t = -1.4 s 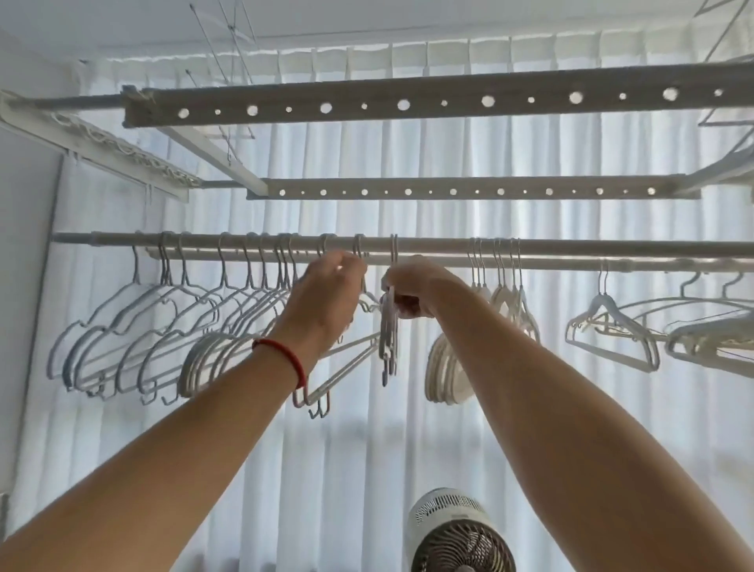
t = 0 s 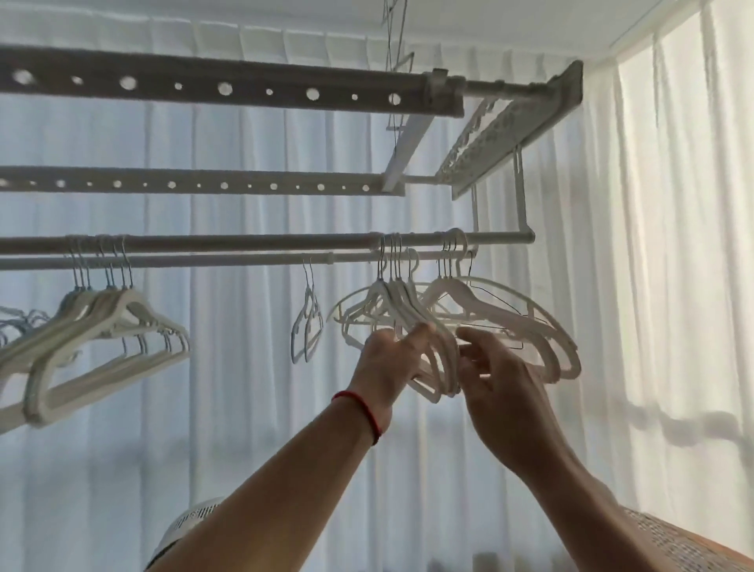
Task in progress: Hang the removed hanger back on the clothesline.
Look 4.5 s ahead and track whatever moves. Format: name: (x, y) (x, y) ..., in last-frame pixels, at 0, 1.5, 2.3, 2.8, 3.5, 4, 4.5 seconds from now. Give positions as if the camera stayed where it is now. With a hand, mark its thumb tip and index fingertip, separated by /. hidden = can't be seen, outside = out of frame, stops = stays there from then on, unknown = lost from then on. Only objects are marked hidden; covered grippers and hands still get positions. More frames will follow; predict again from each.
bunch of white hangers: (406, 330) (298, 368) (120, 321) (172, 344) (145, 336) stops
single white hanger: (471, 324) (471, 324) (471, 324) (471, 324) (423, 319) (410, 320) (396, 352)
left hand: (433, 328)/(439, 349) (303, 332)/(303, 347) (71, 278)/(62, 288) (151, 335)/(147, 349) (426, 347)/(419, 354) (418, 334)/(414, 327) (343, 361)/(331, 338)
right hand: (460, 351)/(452, 330) (385, 358)/(373, 333) (177, 358)/(167, 380) (280, 352)/(277, 356) (487, 332)/(498, 318) (483, 300)/(482, 301) (434, 280)/(430, 288)

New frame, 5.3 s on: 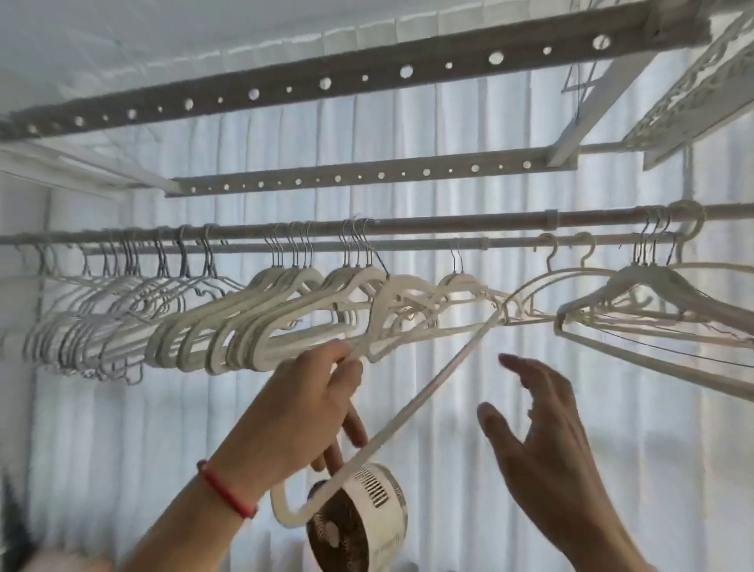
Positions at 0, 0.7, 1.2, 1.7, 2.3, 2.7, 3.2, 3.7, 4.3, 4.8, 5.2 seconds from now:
single white hanger: (383, 377) (401, 321) (381, 314) stops
bunch of three white hangers: (660, 318) (660, 318) (660, 318) (662, 316) (672, 312) (586, 313) (439, 310) (434, 328) (448, 326) (448, 326) (417, 312)
left hand: (357, 356)/(365, 377) (387, 304)/(394, 307) (621, 372)/(626, 352) outside (737, 288)/(744, 303) (630, 290)/(644, 310) (451, 289)/(453, 306) (464, 322)/(447, 329) (653, 375)/(623, 348) (482, 367)/(470, 344) (411, 342)/(417, 337)
right hand: (481, 413)/(495, 361) (488, 465)/(485, 431) (734, 389)/(736, 334) outside (713, 313)/(722, 336) (606, 326)/(598, 343) (423, 319)/(420, 337) (593, 334)/(587, 317) (719, 387)/(703, 361) (529, 352)/(515, 344) (446, 281)/(448, 294)

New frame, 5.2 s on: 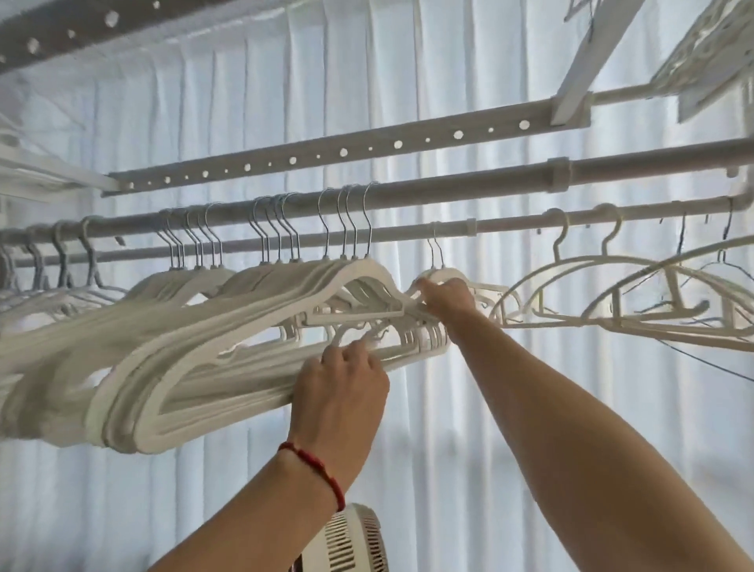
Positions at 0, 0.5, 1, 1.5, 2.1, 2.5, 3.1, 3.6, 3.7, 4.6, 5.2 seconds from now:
bunch of three white hangers: (312, 336) (331, 339) (322, 330) (291, 331) (316, 338) (323, 337) stops
pair of white hangers: (445, 297) (449, 291) (441, 286) (445, 419) outside outside outside (396, 311) (394, 327) (379, 394) (379, 394)
large arched cream hanger: (701, 301) (701, 301) (701, 301) (701, 301) (701, 301) (701, 301) (701, 301) (701, 301) (701, 301) outside (560, 298)
pair of arched cream hangers: (589, 295) (589, 295) (589, 295) (589, 295) (589, 295) (589, 295) (589, 295) (589, 295) (589, 295) (589, 295) (607, 296)
left hand: (345, 374)/(364, 362) (361, 372)/(379, 361) (321, 383)/(341, 386) (280, 402)/(304, 395) (353, 418)/(354, 388) outside outside (360, 272)/(386, 276) (362, 298)/(386, 302) outside (593, 262)/(607, 284)
right hand: (415, 279)/(421, 297) (418, 286)/(423, 284) (420, 266)/(418, 268) (439, 381)/(432, 385) (506, 479)/(498, 486) (510, 465)/(493, 494) (428, 280)/(421, 291) (552, 330)/(528, 319) (566, 380)/(540, 366) outside (640, 311)/(678, 307)

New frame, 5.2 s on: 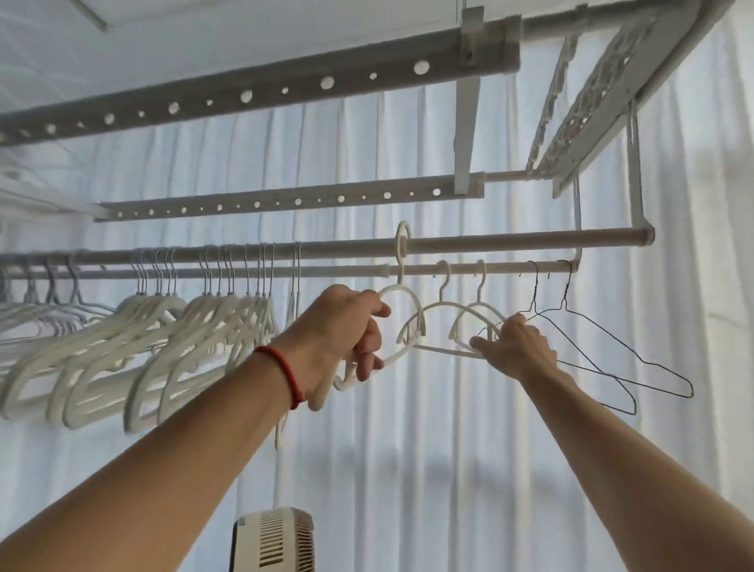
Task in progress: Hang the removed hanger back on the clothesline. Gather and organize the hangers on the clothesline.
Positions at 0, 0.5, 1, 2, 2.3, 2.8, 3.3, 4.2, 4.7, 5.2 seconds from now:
large arched cream hanger: (383, 330) (343, 329) (320, 341) (276, 346) (264, 339) stops
pair of arched cream hangers: (459, 330) (438, 309) (429, 379) (324, 340) (306, 338) (311, 344) (319, 335) (232, 332) (105, 334) outside
pair of black wire hangers: (571, 357) (571, 357) (571, 357) (571, 357) (571, 357) (545, 356) (494, 327) (377, 367) (332, 364) hidden
left hand: (372, 310)/(386, 323) (331, 303)/(343, 312) (300, 329)/(318, 338) (263, 335)/(274, 327) (300, 304)/(321, 277) (445, 324)/(431, 318) (433, 345)/(427, 345) (302, 362)/(302, 362) (191, 392)/(215, 379) outside
right hand: (476, 342)/(507, 341) (456, 300)/(454, 306) (452, 369)/(451, 386) (302, 332)/(307, 346) (377, 318)/(387, 344) (567, 370)/(616, 352) (528, 331)/(522, 341) (422, 366)/(410, 404) (343, 344)/(351, 359) outside

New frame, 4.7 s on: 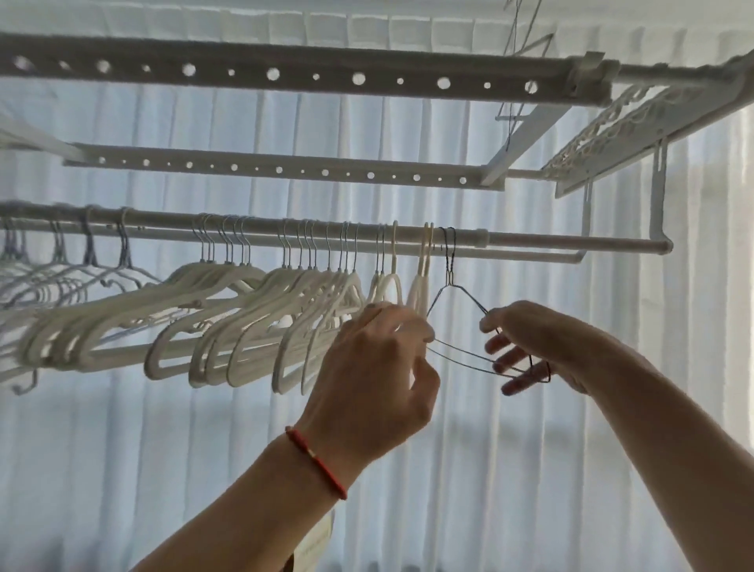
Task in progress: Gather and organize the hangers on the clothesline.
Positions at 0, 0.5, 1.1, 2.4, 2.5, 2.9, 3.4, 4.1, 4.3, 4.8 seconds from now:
pair of arched cream hangers: (418, 313) (223, 343) hidden hidden hidden hidden hidden hidden hidden hidden
left hand: (417, 359)/(426, 348) outside/(15, 385) outside outside outside outside outside outside outside outside
right hand: (486, 321)/(482, 332) (43, 443)/outside outside outside outside outside outside outside outside outside

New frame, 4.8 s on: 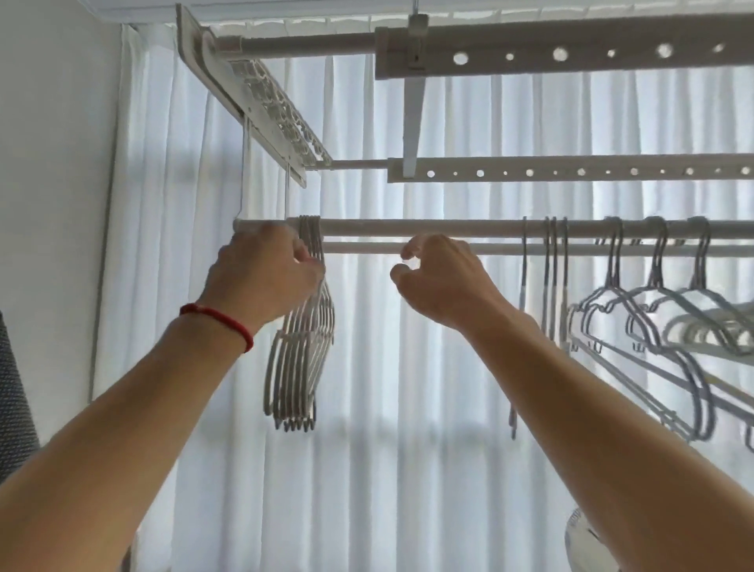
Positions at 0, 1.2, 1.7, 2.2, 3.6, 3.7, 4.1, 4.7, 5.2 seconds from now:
bunch of gray metal hangers: (300, 348) (300, 348) (300, 348) (300, 348) (250, 350) (241, 348) (271, 341) (257, 343) (257, 346)
bunch of gray metal hangers: (577, 336) (460, 357) (347, 345) (333, 342) (315, 352) (309, 351) (339, 347) (325, 347) (341, 351)
left hand: (318, 265)/(305, 270) (475, 314)/(472, 322) (370, 282)/(355, 313) (231, 225)/(230, 234) (305, 311)/(308, 327) (301, 310)/(304, 327) (319, 307)/(321, 323) (313, 309)/(322, 323) (306, 301)/(311, 326)
right hand: (403, 265)/(405, 261) (470, 322)/(457, 329) (356, 293)/(349, 303) (337, 292)/(338, 299) (303, 295)/(303, 305) (299, 296)/(297, 307) (324, 288)/(325, 305) (341, 232)/(360, 265) (353, 246)/(367, 266)

